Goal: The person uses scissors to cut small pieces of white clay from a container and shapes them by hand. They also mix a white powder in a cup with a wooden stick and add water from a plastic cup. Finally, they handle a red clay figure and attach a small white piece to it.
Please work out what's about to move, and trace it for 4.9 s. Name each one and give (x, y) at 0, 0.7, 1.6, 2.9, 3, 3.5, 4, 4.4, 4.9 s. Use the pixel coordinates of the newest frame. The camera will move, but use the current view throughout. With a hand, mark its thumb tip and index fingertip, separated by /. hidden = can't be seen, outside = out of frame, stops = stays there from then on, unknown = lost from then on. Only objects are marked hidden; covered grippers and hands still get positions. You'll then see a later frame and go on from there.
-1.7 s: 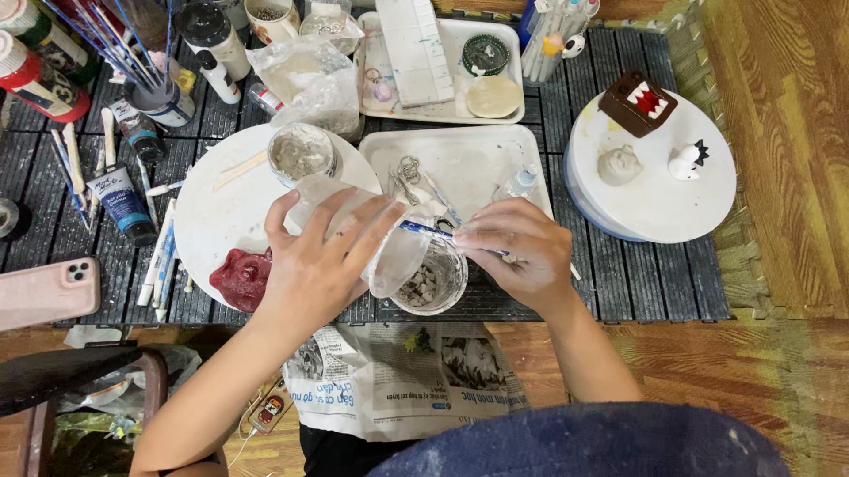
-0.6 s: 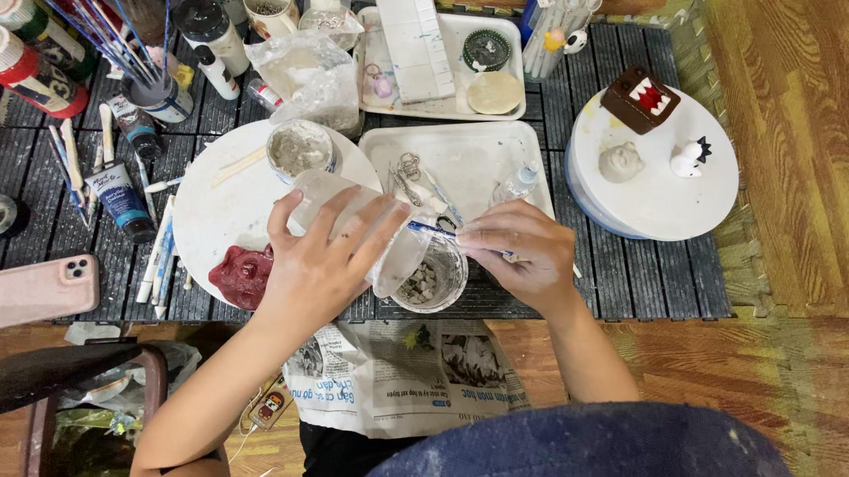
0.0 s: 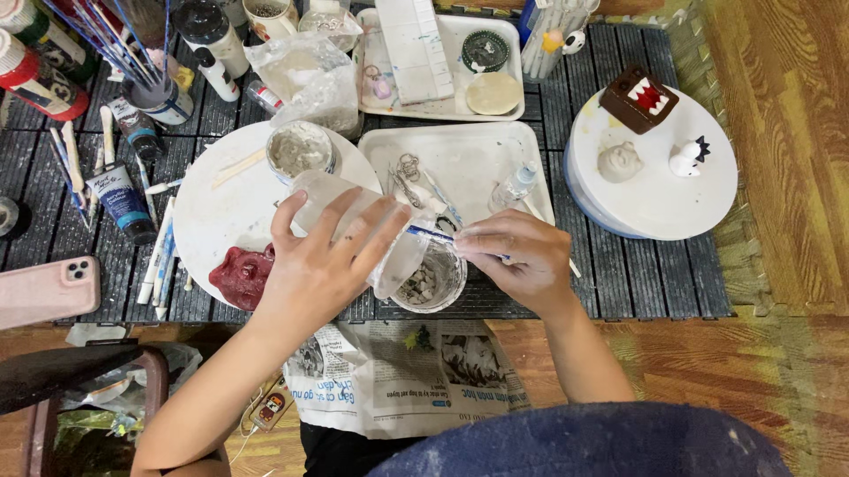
translucent plastic water cup: (359, 233) (359, 233) (259, 236) (44, 347) (40, 347) (99, 286) (43, 284) (64, 311) (57, 296)
thin blue paintbrushes: (440, 236) (439, 236) (318, 235) (25, 326) (17, 311) (78, 264) (27, 271) (39, 296) (34, 293)
clear plastic cup with clay residue: (428, 277) (428, 277) (441, 256) (440, 112) (444, 113) (461, 122) (467, 127) stops
flat red clay figure: (241, 277) (241, 277) (241, 277) (241, 277) (241, 277) (241, 277) (241, 277) (183, 292) (244, 264)
left hand: (368, 243)/(402, 205) (367, 242)/(402, 206) (316, 273)/(237, 191) (128, 336)/outside (119, 332)/outside (165, 279)/(68, 282) (124, 267)/(14, 276) (157, 292)/(55, 297) (155, 290)/(44, 320)
right hand: (459, 251)/(462, 241) (460, 248)/(461, 241) (403, 298)/(427, 220) (423, 138)/(454, 61) (427, 138)/(455, 64) (434, 138)/(484, 71) (386, 228)/(396, 169) (256, 321)/(227, 273) (306, 261)/(296, 245)

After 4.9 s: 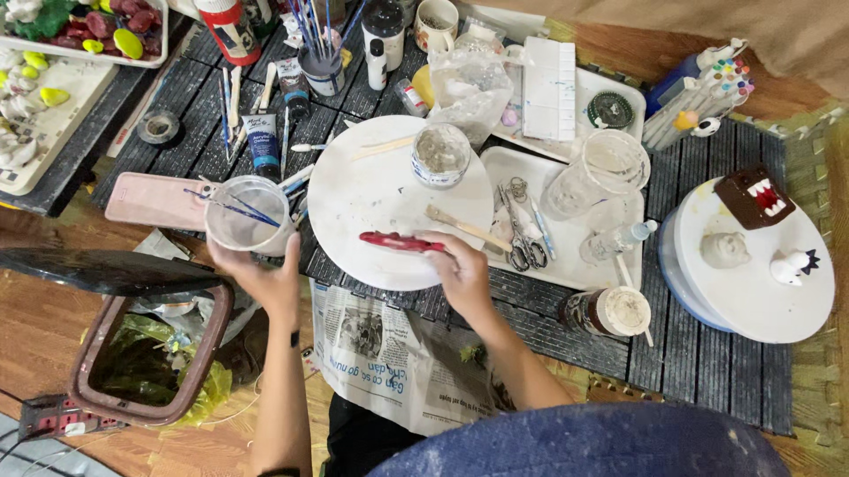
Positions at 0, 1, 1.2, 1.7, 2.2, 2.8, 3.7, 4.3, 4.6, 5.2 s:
translucent plastic water cup: (251, 217) (284, 236) stops
flat red clay figure: (401, 241) (491, 317) (487, 317) (484, 322) (477, 317) (469, 320) (391, 253) (407, 256) stops
small red and white clay piece: hidden hidden hidden hidden (512, 326) (507, 332) (514, 308) (467, 278) (456, 270) (455, 273)
left hand: (294, 236)/(210, 232) (479, 305)/(488, 300) (474, 300)/(482, 298) (472, 299)/(487, 304) (469, 295)/(489, 301) (461, 301)/(474, 301) (391, 237)/(388, 241) (449, 281)/(437, 252) (446, 279)/(439, 267) (458, 297)/(447, 286)
right hand: (424, 255)/(421, 238) (536, 306)/(519, 311) (534, 302)/(517, 311) (529, 302)/(505, 306) (534, 296)/(488, 301) (499, 328)/(477, 329) (526, 301)/(495, 290) (457, 288)/(453, 269) (473, 274)/(476, 253) (470, 268)/(470, 259)

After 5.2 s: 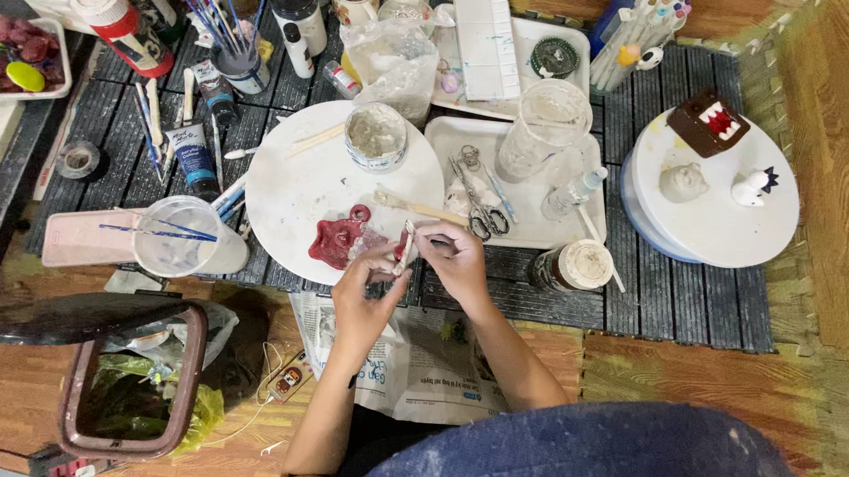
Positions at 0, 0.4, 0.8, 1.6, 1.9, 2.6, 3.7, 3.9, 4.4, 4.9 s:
small red and white clay piece: (402, 248) (407, 258) (422, 272) (436, 275) (412, 290) (429, 305) (428, 310) (428, 316) (433, 311) (429, 305)
left hand: (406, 271)/(391, 262) (405, 283)/(392, 269) (423, 289)/(408, 264) (432, 281)/(427, 263) (410, 298)/(404, 279) (431, 318)/(421, 307) (429, 319)/(426, 307) (432, 325)/(431, 311) (430, 326)/(434, 313) (429, 329)/(437, 318)
right hand: (419, 239)/(418, 230) (433, 246)/(429, 243) (442, 273)/(448, 253) (476, 314)/(472, 304) (467, 321)/(460, 315) (447, 311)/(453, 299) (455, 310)/(459, 298) stops

